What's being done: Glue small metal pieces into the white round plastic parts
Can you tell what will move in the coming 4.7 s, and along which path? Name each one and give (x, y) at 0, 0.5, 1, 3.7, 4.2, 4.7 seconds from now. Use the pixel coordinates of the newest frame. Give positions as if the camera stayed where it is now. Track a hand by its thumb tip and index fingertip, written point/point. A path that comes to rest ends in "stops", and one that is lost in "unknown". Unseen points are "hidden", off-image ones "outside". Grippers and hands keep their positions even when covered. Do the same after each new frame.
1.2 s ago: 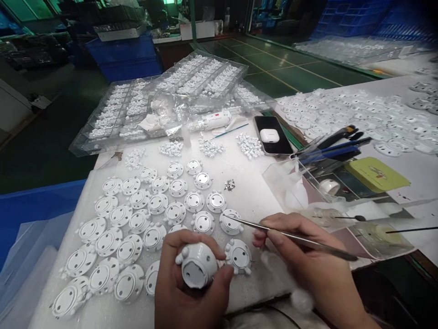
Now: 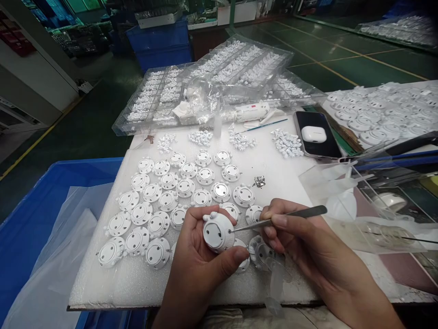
white round plastic part: (218, 232) (218, 232) (218, 233) (223, 240) (111, 171) (132, 157)
metal tweezers: (281, 219) (281, 219) (315, 217) hidden outside (386, 292)
left hand: (249, 244)/(218, 214) (246, 245)/(217, 214) (246, 247)/(218, 215) (257, 257)/(227, 220) (133, 177)/(124, 155) (139, 159)/(139, 152)
right hand: (269, 215)/(272, 225) (269, 215)/(272, 223) (310, 210)/(301, 217) unknown

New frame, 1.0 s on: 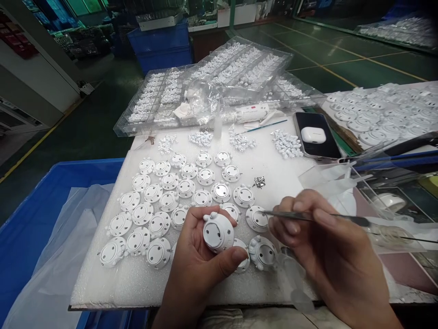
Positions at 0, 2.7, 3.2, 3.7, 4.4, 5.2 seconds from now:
white round plastic part: (218, 233) (223, 239) (113, 171) (134, 158) hidden (135, 161)
white round plastic part: (146, 166) (146, 166) hidden hidden hidden (213, 255)
metal tweezers: (313, 217) hidden (392, 269) (344, 255) (351, 262) (310, 229)
left hand: (246, 246)/(218, 215) (256, 256)/(227, 220) (134, 177)/(125, 156) (140, 160)/(140, 153) (155, 168)/(150, 162) (227, 258)/(207, 218)

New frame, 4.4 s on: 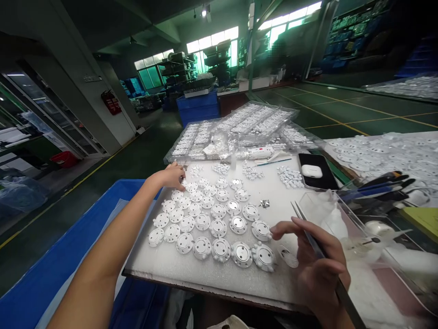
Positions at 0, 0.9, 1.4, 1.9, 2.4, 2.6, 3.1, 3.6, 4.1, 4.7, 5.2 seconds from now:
white round plastic part: hidden (222, 224) (239, 234) (241, 238) (244, 241) (244, 241) (245, 241) (245, 241) (244, 240) (243, 242) (244, 247)
metal tweezers: (324, 260) (307, 246) (291, 248) hidden hidden hidden hidden hidden (298, 275) (298, 275) (294, 266)
clear glue syringe with orange tip: (287, 256) (287, 256) (287, 256) (302, 217) (297, 213) (296, 213) (302, 217) (320, 228) (328, 240) (338, 253) (338, 253)
left hand: (187, 186)/(184, 182) (230, 232)/(221, 211) (249, 248)/(237, 225) (250, 256)/(238, 224) (257, 260)/(245, 227) (257, 259)/(245, 227) (258, 259)/(244, 227) (256, 259)/(244, 227) (250, 252)/(243, 226) (249, 250)/(242, 227) (249, 256)/(242, 230)
right hand: (335, 267)/(294, 220) (299, 242)/(297, 228) (296, 270)/(281, 252) (360, 180)/(317, 222) (334, 185)/(315, 224) (332, 185)/(313, 225) (319, 194)/(319, 229) (344, 188)/(326, 236) unknown

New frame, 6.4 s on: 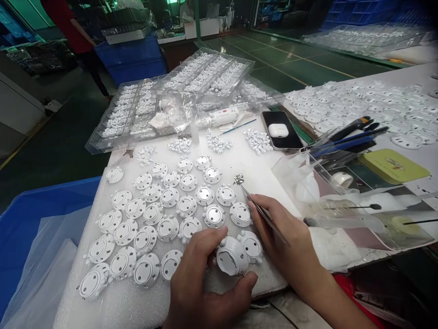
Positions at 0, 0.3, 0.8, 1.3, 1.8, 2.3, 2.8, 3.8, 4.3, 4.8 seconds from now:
white round plastic part: (232, 256) (232, 256) (232, 255) (231, 255) (229, 253) (229, 253) (229, 253) (217, 240) stops
metal tweezers: (265, 217) (264, 216) (263, 216) (264, 216) (265, 215) (265, 215) (266, 215) (302, 223) (285, 227) (295, 230)
small metal piece: hidden hidden hidden hidden hidden hidden hidden (241, 224) (226, 237) (225, 237)
left hand: (234, 262)/(224, 233) (234, 262)/(225, 233) (235, 262)/(225, 234) (234, 260)/(224, 233) (236, 262)/(223, 233) (236, 262)/(224, 233) (234, 262)/(223, 232) (224, 246)/(211, 223) stops
right hand: (250, 209)/(249, 199) (250, 209)/(249, 199) (250, 209)/(249, 200) (251, 209)/(249, 200) (251, 210)/(249, 200) (251, 210)/(250, 200) (251, 208)/(249, 199) (279, 217)/(272, 221) (264, 225)/(258, 229) (278, 226)/(269, 227)

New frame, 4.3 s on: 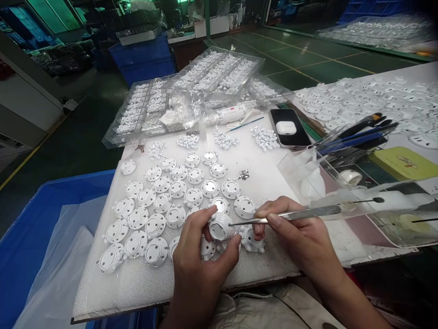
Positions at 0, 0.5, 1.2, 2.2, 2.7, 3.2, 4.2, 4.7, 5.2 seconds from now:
white round plastic part: (221, 226) (222, 226) (220, 228) (224, 231) (225, 231) (107, 170) (130, 157) (136, 162) (142, 168)
white round plastic part: (153, 174) (153, 174) (153, 174) (153, 174) (153, 174) hidden hidden (144, 168) (181, 214)
metal tweezers: (287, 217) (296, 218) (277, 253) (307, 241) (287, 235) (289, 230) (306, 228) (285, 229) (286, 228)
left hand: (228, 232)/(216, 211) (228, 233)/(216, 211) (226, 233)/(214, 211) (231, 237)/(219, 214) (232, 235)/(222, 212) (123, 174)/(115, 158) (143, 169)/(147, 154) (151, 175)/(152, 160) (188, 224)/(187, 182)
right hand: (267, 214)/(261, 218) (280, 215)/(272, 216) (251, 256)/(242, 239) (255, 240)/(278, 221) (244, 229)/(255, 213) (259, 217)/(255, 211) (286, 226)/(278, 209) (272, 232)/(277, 201) (277, 227)/(269, 215)

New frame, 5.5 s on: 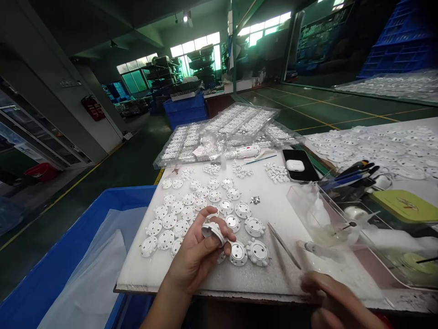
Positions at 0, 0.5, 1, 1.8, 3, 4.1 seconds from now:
white round plastic part: (214, 233) (223, 256) (265, 321) outside (239, 273) (231, 243)
metal tweezers: (285, 246) (285, 246) (285, 246) (285, 246) (285, 246) (278, 253)
clear glue syringe with orange tip: (327, 252) (352, 266) (396, 297) (365, 295) (387, 266) (281, 242)
left hand: (222, 237)/(215, 212) (246, 267)/(242, 257) outside/(285, 326) outside (247, 278)/(247, 261) (246, 239)/(231, 228)
right hand: (301, 281)/(303, 262) (324, 248)/(315, 237) outside (426, 242)/(414, 325) (351, 259)/(340, 245) (285, 241)/(264, 238)

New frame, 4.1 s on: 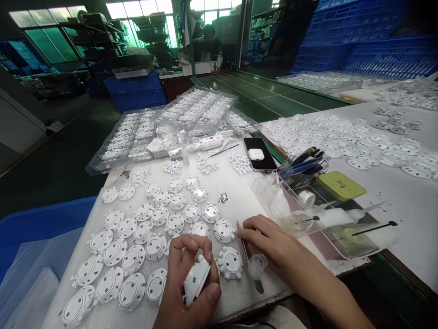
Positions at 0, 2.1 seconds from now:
metal tweezers: (249, 256) (253, 224)
right hand: (254, 239)/(235, 241) (250, 226)/(244, 220)

